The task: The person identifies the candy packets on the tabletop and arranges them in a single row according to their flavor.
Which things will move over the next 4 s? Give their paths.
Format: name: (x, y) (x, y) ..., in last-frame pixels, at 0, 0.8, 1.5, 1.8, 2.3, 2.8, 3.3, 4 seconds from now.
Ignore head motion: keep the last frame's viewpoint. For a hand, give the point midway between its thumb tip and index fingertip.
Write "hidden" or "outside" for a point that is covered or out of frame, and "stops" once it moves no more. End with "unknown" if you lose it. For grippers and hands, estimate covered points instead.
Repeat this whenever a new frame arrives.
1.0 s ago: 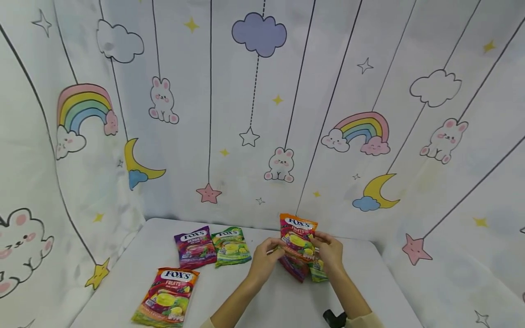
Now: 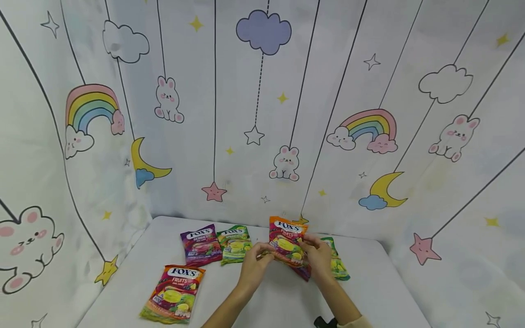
orange Fox's candy packet: (287, 241) (272, 250) (256, 261) (250, 264) (238, 270) (230, 278) (220, 285) (218, 290)
left hand: (275, 253) (262, 262) (245, 269) (238, 273) (225, 282) (215, 289) (208, 295) (206, 300)
right hand: (304, 240) (289, 248) (274, 258) (267, 262) (256, 268) (246, 274) (239, 279) (235, 285)

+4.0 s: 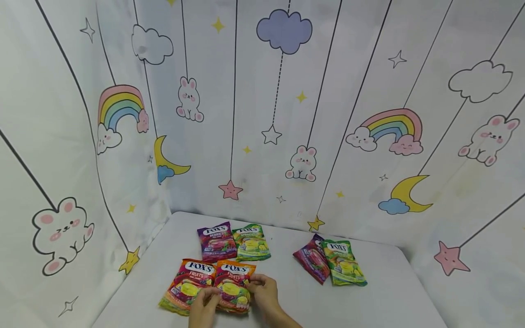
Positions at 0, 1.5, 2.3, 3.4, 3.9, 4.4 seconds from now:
left hand: (221, 295) (228, 292) (253, 283) (282, 275) (292, 271) (305, 268)
right hand: (249, 283) (267, 275) (282, 272) (322, 264) (339, 266) (352, 267)

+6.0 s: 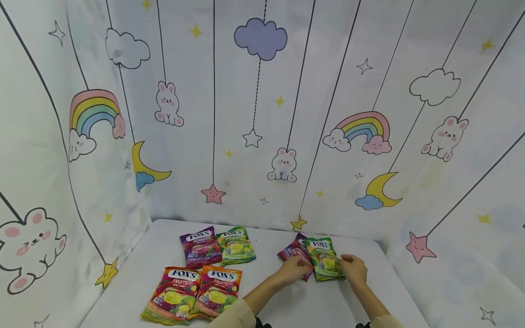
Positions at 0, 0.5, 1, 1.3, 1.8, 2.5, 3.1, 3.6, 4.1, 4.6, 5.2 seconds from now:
green Fox's candy packet: (325, 259) (325, 259) (325, 258) (325, 258) (325, 259) (326, 260) (326, 257) (321, 253) (314, 248) (304, 244) (296, 244)
left hand: (313, 269) (315, 269) (318, 267) (320, 267) (321, 267) (323, 268) (321, 264) (315, 258) (304, 249) (293, 244) (285, 245)
right hand: (344, 260) (344, 260) (343, 259) (342, 260) (342, 260) (344, 260) (343, 256) (339, 252) (331, 248) (322, 245) (313, 245)

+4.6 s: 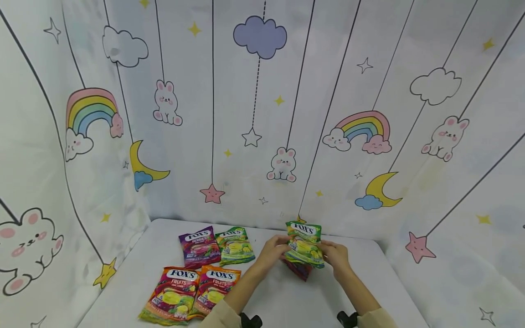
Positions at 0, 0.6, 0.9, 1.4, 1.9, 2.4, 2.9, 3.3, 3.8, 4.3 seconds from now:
green Fox's candy packet: (304, 244) (295, 244) (292, 245) (285, 247) (280, 251) (276, 258) (270, 268) (264, 277) (261, 287) (259, 291)
left hand: (292, 244) (284, 245) (279, 246) (272, 250) (267, 254) (263, 260) (259, 270) (255, 278) (252, 287) (250, 291)
right hand: (321, 245) (313, 245) (308, 246) (302, 248) (297, 252) (293, 258) (286, 268) (280, 278) (277, 286) (274, 290)

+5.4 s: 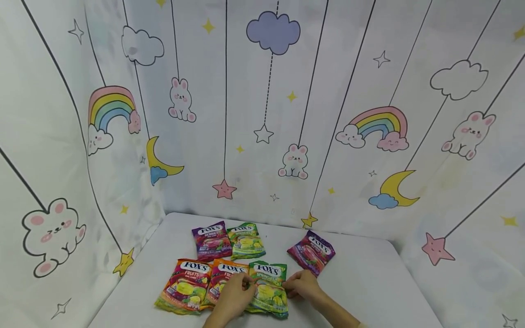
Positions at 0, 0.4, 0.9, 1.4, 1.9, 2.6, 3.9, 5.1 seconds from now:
left hand: (256, 285) (252, 279) (246, 265) (242, 256) (239, 250) (240, 246) (241, 242) (237, 235)
right hand: (287, 287) (287, 282) (279, 269) (274, 259) (271, 247) (267, 243) (261, 244) (261, 239)

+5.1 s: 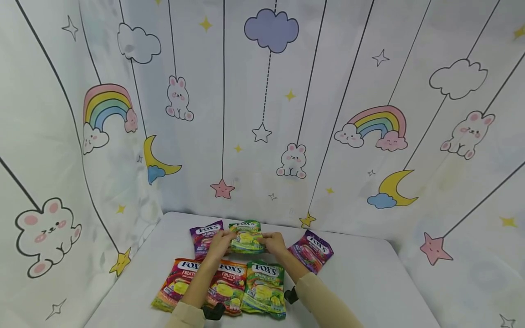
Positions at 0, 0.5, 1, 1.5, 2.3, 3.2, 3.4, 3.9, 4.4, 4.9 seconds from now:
green Fox's candy packet: (246, 237) (248, 235) (251, 234) (258, 234) (265, 236) (277, 243) (279, 245) (287, 251) (293, 261) (298, 271)
left hand: (234, 234) (237, 234) (241, 234) (247, 233) (254, 235) (264, 242) (266, 243) (272, 249) (278, 259) (285, 270)
right hand: (259, 238) (261, 237) (264, 236) (271, 236) (279, 238) (292, 246) (295, 248) (302, 255) (309, 265) (314, 275)

